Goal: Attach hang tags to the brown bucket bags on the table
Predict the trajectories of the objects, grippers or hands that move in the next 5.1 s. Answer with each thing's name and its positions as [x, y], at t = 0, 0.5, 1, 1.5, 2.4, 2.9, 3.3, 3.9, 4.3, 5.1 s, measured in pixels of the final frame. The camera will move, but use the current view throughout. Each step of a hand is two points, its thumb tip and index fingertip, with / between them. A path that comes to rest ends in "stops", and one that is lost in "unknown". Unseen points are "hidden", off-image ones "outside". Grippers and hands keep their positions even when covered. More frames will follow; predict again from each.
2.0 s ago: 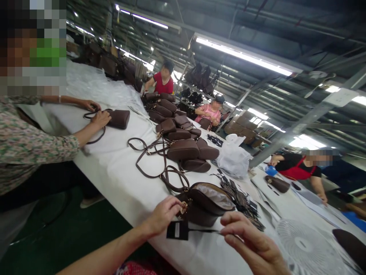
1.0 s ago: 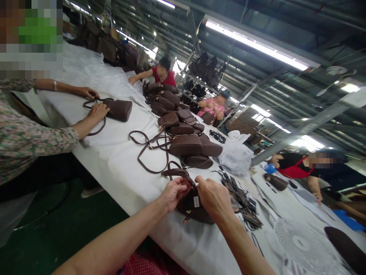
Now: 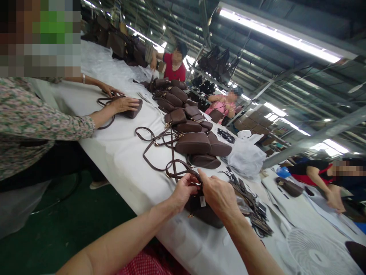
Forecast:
brown bucket bag with strap: [205, 208] [207, 208] [209, 208] [212, 208] [215, 208] [214, 209] [212, 207] [212, 202] stops
black hang tag: [201, 202] [201, 200] [201, 196] [202, 195] [209, 199] [211, 201] [217, 204] [214, 201] stops
left hand: [199, 190]/[198, 181] [200, 188]/[200, 179] [200, 187]/[201, 176] [202, 184]/[202, 174] [204, 183]/[206, 177] [205, 182]/[206, 179] [195, 179]/[198, 176] [203, 176]/[205, 174] stops
right hand: [207, 182]/[201, 172] [211, 180]/[204, 169] [209, 178]/[203, 166] [213, 177]/[207, 166] [216, 175]/[210, 164] [211, 177]/[208, 163] [210, 179]/[206, 175] [208, 174]/[206, 180] [208, 174]/[204, 178] [209, 175]/[207, 181]

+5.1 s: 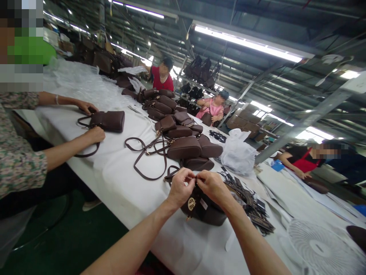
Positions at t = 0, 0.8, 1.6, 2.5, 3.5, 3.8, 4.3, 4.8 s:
black hang tag: [204, 205] [203, 205] [203, 204] [200, 207] [189, 215] [189, 216] [190, 220] [189, 216]

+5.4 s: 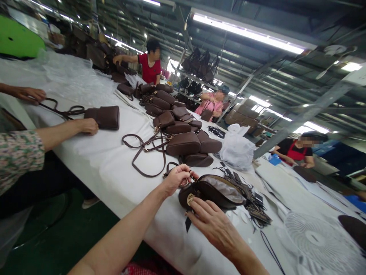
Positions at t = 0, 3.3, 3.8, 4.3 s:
brown bucket bag with strap: [210, 197] hidden [215, 199] [216, 201]
black hang tag: [188, 223] hidden [183, 191] [181, 196]

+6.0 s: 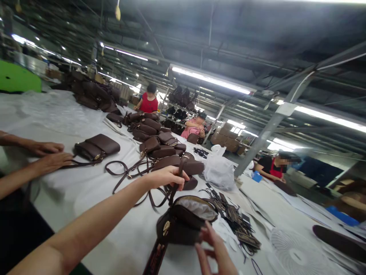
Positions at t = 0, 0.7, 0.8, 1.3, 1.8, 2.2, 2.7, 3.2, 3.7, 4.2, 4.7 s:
brown bucket bag with strap: [188, 222] [172, 215] [168, 214] [166, 215] [163, 214] [163, 212] [163, 214] [164, 214] [164, 216] [169, 211] [171, 210]
left hand: [185, 184]/[188, 181] [175, 164]/[173, 164] [176, 168]/[173, 167] [186, 166]/[181, 168] [164, 143]/[165, 155] [177, 147]/[176, 157] [177, 160]/[171, 163] [159, 141]/[157, 152] [198, 169]/[192, 176] [193, 189]/[195, 185] [185, 180]/[176, 179]

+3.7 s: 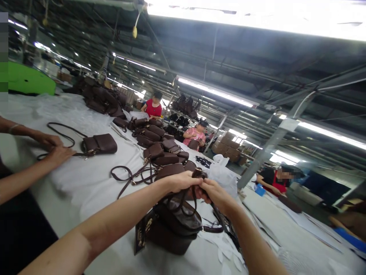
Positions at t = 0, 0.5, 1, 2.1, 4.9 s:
brown bucket bag with strap: [173, 227] [178, 222] [180, 221] [170, 226] hidden
white paper tie strip: hidden outside outside [203, 234] hidden
left hand: [208, 180]/[200, 187] [202, 200]/[204, 196] [194, 191]/[184, 188] [196, 190]/[185, 188] unknown
right hand: [195, 181]/[199, 190] [195, 178]/[196, 184] [221, 267]/[230, 274] [206, 225]/[199, 218] unknown

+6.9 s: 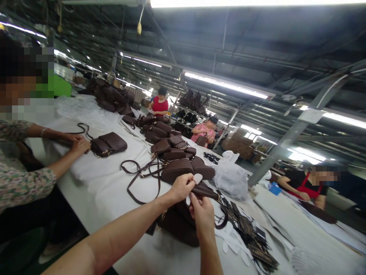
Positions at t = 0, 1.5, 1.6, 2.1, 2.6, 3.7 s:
white paper tie strip: [193, 187] [199, 192] [200, 192] [202, 193] [201, 193] [206, 186]
left hand: [194, 183]/[193, 186] [198, 190]/[205, 188] [198, 190]/[205, 188] [196, 192]/[202, 191] [194, 193]/[197, 190] [198, 188]/[198, 192]

